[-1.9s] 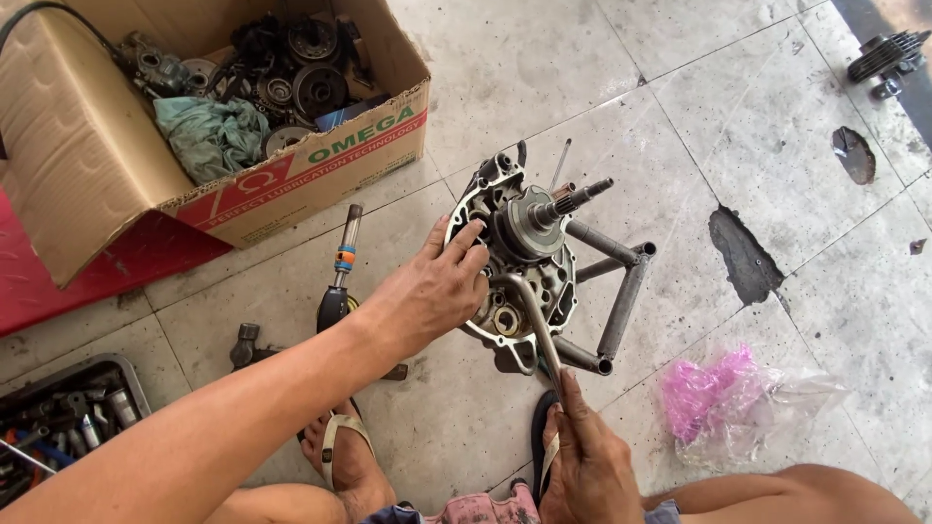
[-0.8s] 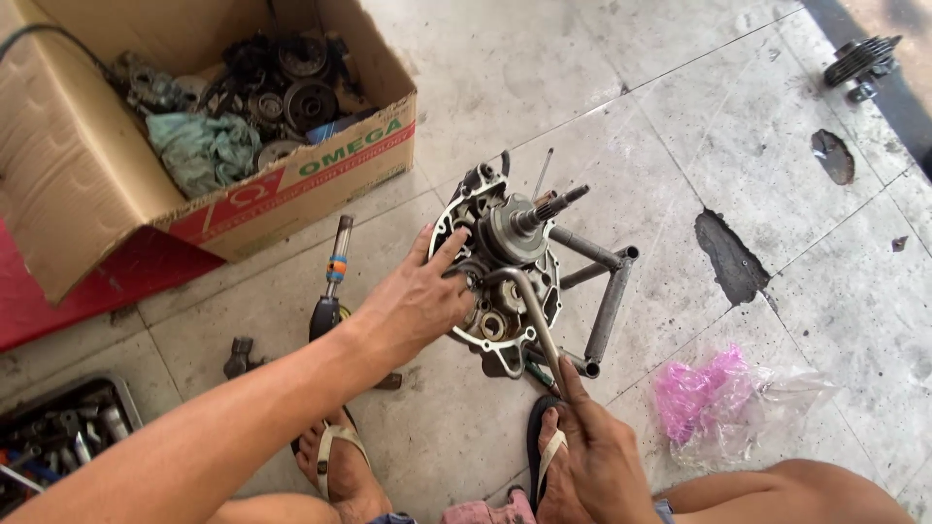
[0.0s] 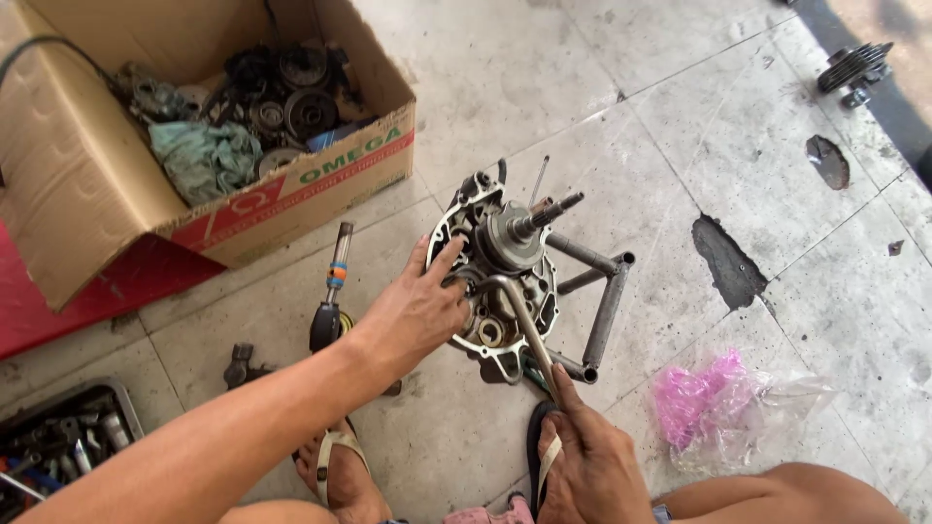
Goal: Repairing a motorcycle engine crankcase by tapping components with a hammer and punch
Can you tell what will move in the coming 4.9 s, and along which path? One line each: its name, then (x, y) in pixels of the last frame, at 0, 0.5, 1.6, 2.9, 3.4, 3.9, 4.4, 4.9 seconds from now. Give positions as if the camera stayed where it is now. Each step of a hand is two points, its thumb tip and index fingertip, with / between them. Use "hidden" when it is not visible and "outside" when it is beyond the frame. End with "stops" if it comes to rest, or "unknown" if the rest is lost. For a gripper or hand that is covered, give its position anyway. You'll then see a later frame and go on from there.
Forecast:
left hand: (433, 319)/(446, 305) (424, 313)/(441, 302) (429, 307)/(437, 297) (424, 304)/(429, 298) stops
right hand: (552, 424)/(555, 371) (555, 419)/(556, 366) (548, 417)/(551, 364) (544, 410)/(542, 357) (558, 410)/(556, 358) (548, 423)/(543, 376) (540, 411)/(540, 359) (542, 421)/(548, 368)

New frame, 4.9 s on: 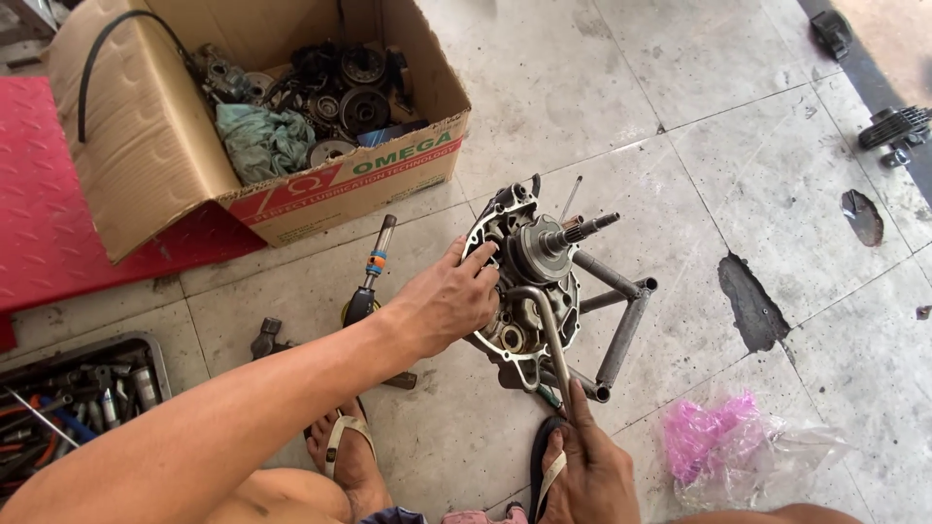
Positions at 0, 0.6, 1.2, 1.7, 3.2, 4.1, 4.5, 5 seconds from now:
L-shaped steel bar: (556, 349) (555, 347) (573, 337) (554, 349) (578, 345) (644, 392) (659, 403) (606, 384)
crankcase half with crankshaft: (523, 287) (523, 286) (523, 287) (519, 291) (520, 295) (521, 298) (521, 308) (526, 308)
left hand: (457, 304)/(464, 298) (455, 303)/(466, 296) (458, 307)/(470, 296) (451, 309)/(466, 298) (452, 312)/(464, 303) (433, 320)/(471, 319) (453, 353)/(476, 334) (482, 380)/(465, 340)
right hand: (561, 434)/(572, 383) (567, 436)/(576, 385) (576, 429)/(592, 376) (569, 437)/(570, 385) (578, 433)/(596, 383) unknown

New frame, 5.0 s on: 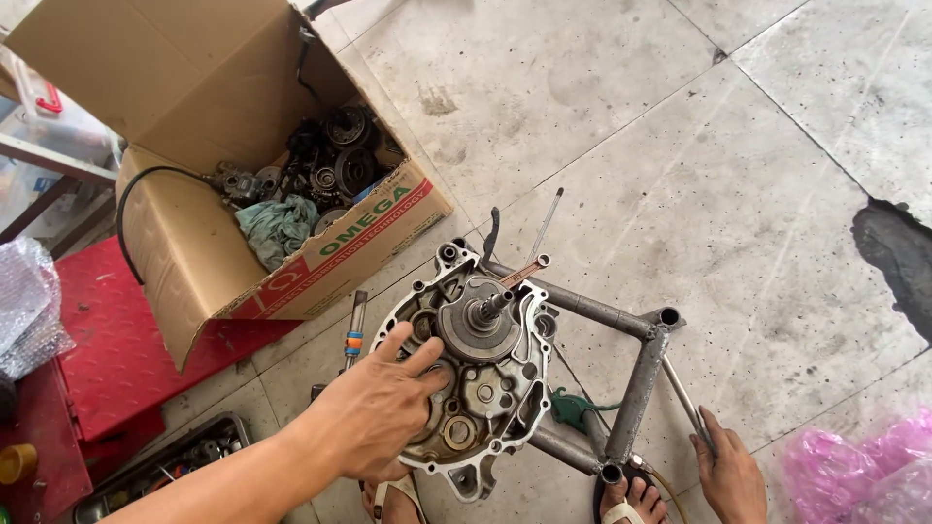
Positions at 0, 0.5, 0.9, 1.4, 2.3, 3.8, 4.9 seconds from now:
L-shaped steel bar: (687, 405) (684, 400) (680, 403) (680, 406) (671, 384) (510, 419) (474, 406)
crankcase half with crankshaft: (469, 367) (467, 368) (462, 366) (459, 368) (456, 358) (450, 358) (436, 362)
left hand: (402, 467)/(385, 421) (408, 447)/(409, 422) (412, 468)/(391, 414) (439, 428)/(414, 402) (423, 374)/(414, 370) (388, 345)/(376, 325) (368, 347)/(369, 326)
right hand: (696, 443)/(703, 412) (692, 436)/(700, 410) (687, 443)/(693, 415) (685, 444)/(693, 417) (678, 422)/(686, 408) (548, 504)/(537, 444) (507, 479)/(504, 421)

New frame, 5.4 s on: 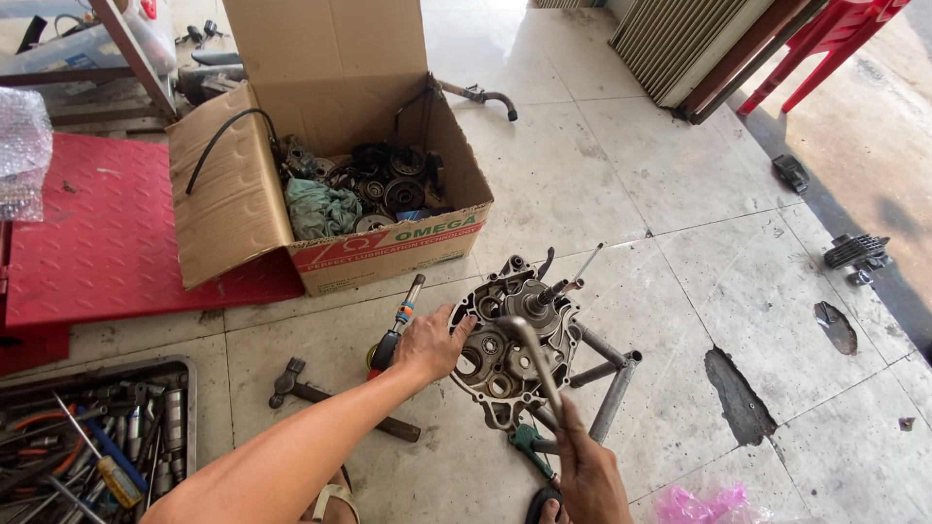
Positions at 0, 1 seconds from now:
L-shaped steel bar: (543, 373) (641, 361)
right hand: (558, 436)/(561, 393) (639, 418)/(642, 394)

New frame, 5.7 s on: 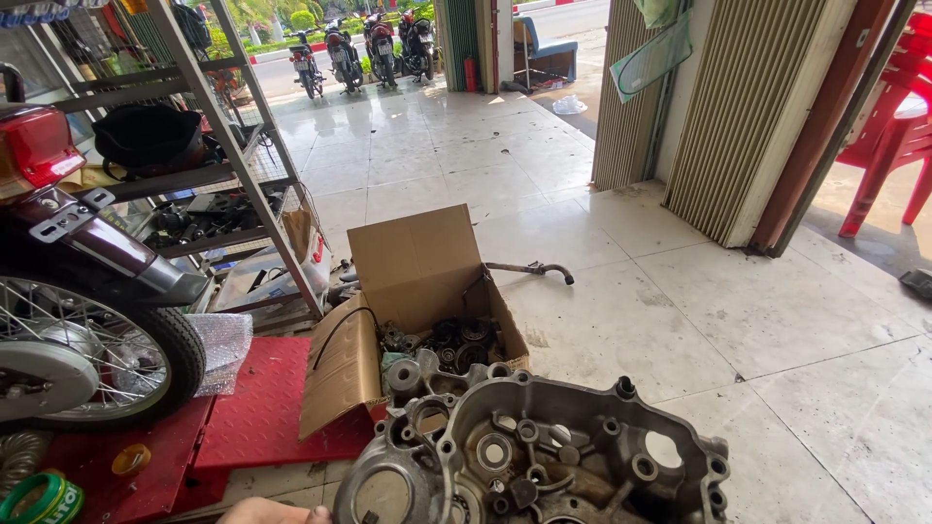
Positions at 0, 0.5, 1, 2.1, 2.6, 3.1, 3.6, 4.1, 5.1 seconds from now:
crankcase half with crankshaft: hidden (545, 439) (520, 449) (568, 482) (566, 468) (566, 470) (569, 476) (570, 469) (543, 457)

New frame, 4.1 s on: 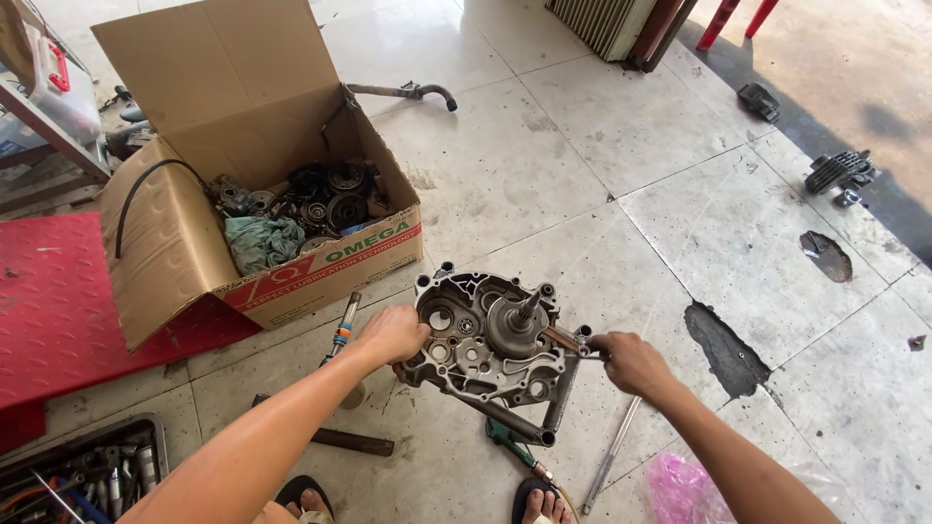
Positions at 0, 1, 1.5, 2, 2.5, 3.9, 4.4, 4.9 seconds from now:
crankcase half with crankshaft: (486, 336) (468, 340) (468, 340) (468, 340) (468, 340) (468, 340) (479, 330) (533, 328)
right hand: (608, 362)/(587, 351) (427, 301)/(410, 270) (492, 289)/(477, 257) (466, 341)/(435, 322) (401, 384)/(367, 357) (635, 344)/(616, 310) (593, 359)/(595, 361) (645, 383)/(651, 391)

